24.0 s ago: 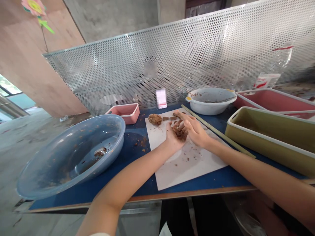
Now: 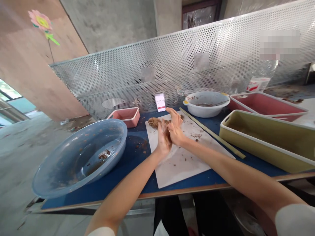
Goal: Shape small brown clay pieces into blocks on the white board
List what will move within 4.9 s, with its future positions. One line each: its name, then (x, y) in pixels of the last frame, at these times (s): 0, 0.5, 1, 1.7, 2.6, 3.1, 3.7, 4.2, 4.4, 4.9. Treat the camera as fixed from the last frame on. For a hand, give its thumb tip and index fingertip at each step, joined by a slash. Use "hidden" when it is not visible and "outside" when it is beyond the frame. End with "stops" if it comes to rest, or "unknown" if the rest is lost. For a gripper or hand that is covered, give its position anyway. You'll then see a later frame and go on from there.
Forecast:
brown clay piece: (168, 135) (167, 136) (172, 137) hidden (162, 136) (170, 132) (175, 129) (176, 129) stops
left hand: (157, 121)/(166, 118) (159, 121)/(169, 119) (163, 121)/(171, 118) (164, 123)/(167, 118) (152, 124)/(161, 126) (166, 122)/(168, 122) (175, 126)/(174, 126) (174, 125)/(172, 124) (175, 126)/(172, 124) (174, 129)/(170, 124)
right hand: (169, 127)/(165, 110) (169, 125)/(165, 109) (173, 120)/(167, 106) (163, 132)/(157, 114) (163, 140)/(159, 135) (170, 136)/(167, 131) (171, 133)/(172, 128) stops

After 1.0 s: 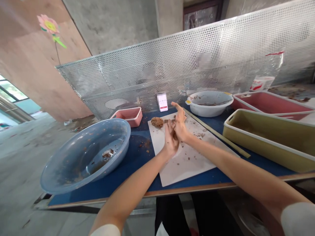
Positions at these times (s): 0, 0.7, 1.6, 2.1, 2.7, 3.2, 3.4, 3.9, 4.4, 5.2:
brown clay piece: (175, 136) hidden (165, 135) (173, 132) (178, 128) (179, 129) (180, 130) (179, 131) stops
left hand: (166, 121)/(174, 118) (167, 123)/(170, 117) (155, 123)/(164, 126) (169, 121)/(170, 121) (178, 125)/(176, 125) (177, 124)/(174, 123) (178, 126)/(174, 123) (177, 128)/(173, 124) (175, 130)/(171, 125) (176, 131)/(172, 126)
right hand: (176, 119)/(170, 105) (166, 131)/(160, 113) (166, 139)/(162, 135) (173, 135)/(170, 130) (174, 132)/(175, 127) (176, 131)/(176, 128) (176, 131)/(176, 129) (175, 132)/(174, 129) (174, 136)/(175, 131) (175, 136)/(174, 132)

